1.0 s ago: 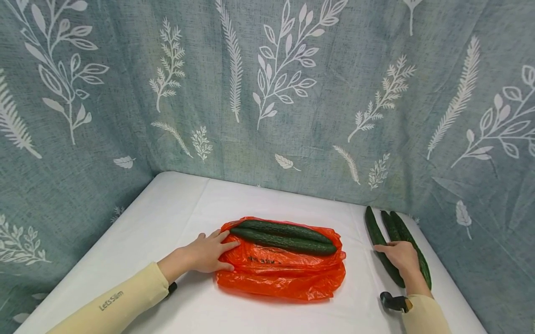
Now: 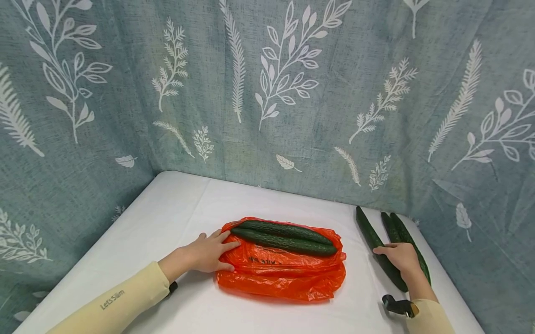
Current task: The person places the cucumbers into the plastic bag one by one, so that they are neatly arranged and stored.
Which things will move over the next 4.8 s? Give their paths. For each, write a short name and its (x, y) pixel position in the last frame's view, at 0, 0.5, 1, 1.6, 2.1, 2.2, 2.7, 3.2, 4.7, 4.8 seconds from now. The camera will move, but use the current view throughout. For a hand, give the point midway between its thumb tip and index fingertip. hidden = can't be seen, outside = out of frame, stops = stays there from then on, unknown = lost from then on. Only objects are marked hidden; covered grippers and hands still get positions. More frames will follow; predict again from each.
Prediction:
dark green cucumber: (378, 250) (374, 246) (363, 238) (344, 232) (324, 235) (320, 235) (299, 240) (282, 244) (276, 254) (276, 254)
right hand: (382, 244) (376, 243) (366, 237) (348, 234) (333, 238) (329, 238) (313, 242) (301, 247) (295, 252) (299, 251)

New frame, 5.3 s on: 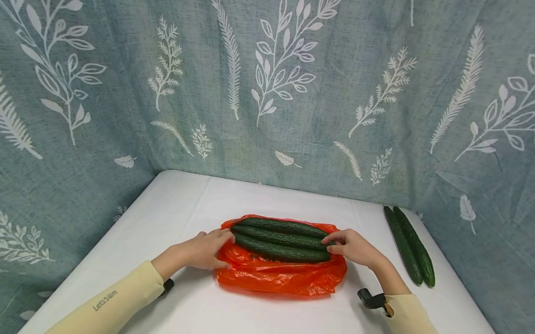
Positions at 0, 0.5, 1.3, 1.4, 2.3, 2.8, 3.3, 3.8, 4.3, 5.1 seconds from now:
left hand: (240, 253) (243, 244) (244, 241) (244, 241) (242, 238) (243, 239) stops
right hand: (328, 244) (334, 252) (335, 258) (335, 260) (346, 250) (362, 241) (380, 237) (394, 238) (405, 236) (406, 241)

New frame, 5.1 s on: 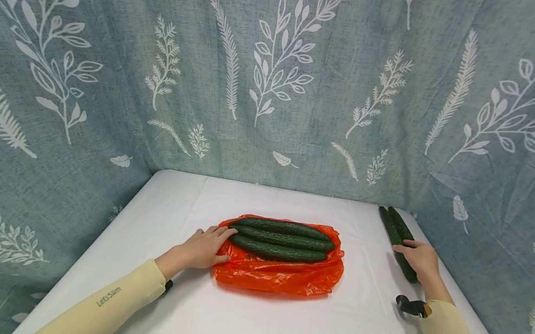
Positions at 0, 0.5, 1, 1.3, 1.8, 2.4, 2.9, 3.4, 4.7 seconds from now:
dark green cucumber: (398, 245) (398, 244) (396, 245) (390, 244) (387, 243) (386, 244) (387, 242) (380, 237) (347, 222)
right hand: (401, 241) (402, 242) (400, 242) (396, 239) (392, 242) (391, 244) (393, 241) (385, 236) (353, 224)

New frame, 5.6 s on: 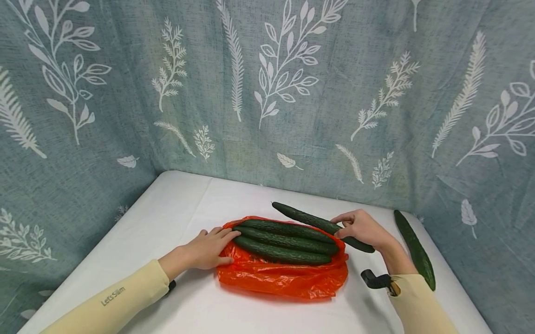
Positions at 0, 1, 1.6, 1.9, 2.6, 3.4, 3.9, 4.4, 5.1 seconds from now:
dark green cucumber: (324, 225) (302, 231) (290, 231) stops
right hand: (336, 227) (316, 230) (305, 230) (303, 229) (304, 228) (317, 223) (341, 216) (363, 214) (390, 217)

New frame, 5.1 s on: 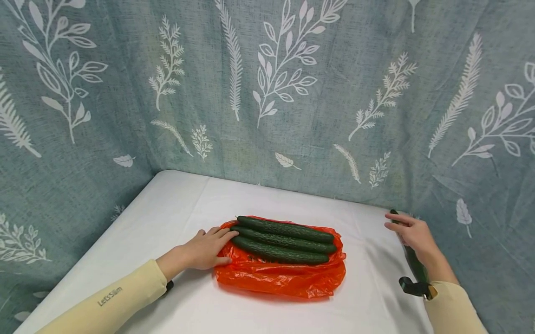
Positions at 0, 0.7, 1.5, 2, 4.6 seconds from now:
dark green cucumber: (411, 250) (411, 250) (411, 250) (413, 248) (403, 243)
right hand: (387, 216) (409, 226) unknown

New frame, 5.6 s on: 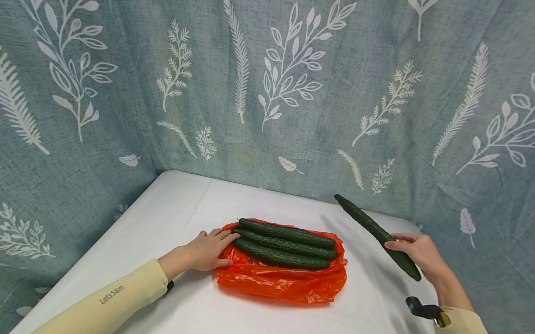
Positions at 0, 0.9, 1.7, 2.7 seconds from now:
dark green cucumber: (380, 235) (345, 232) (315, 238) hidden
right hand: (389, 235) (358, 235) (331, 240) unknown

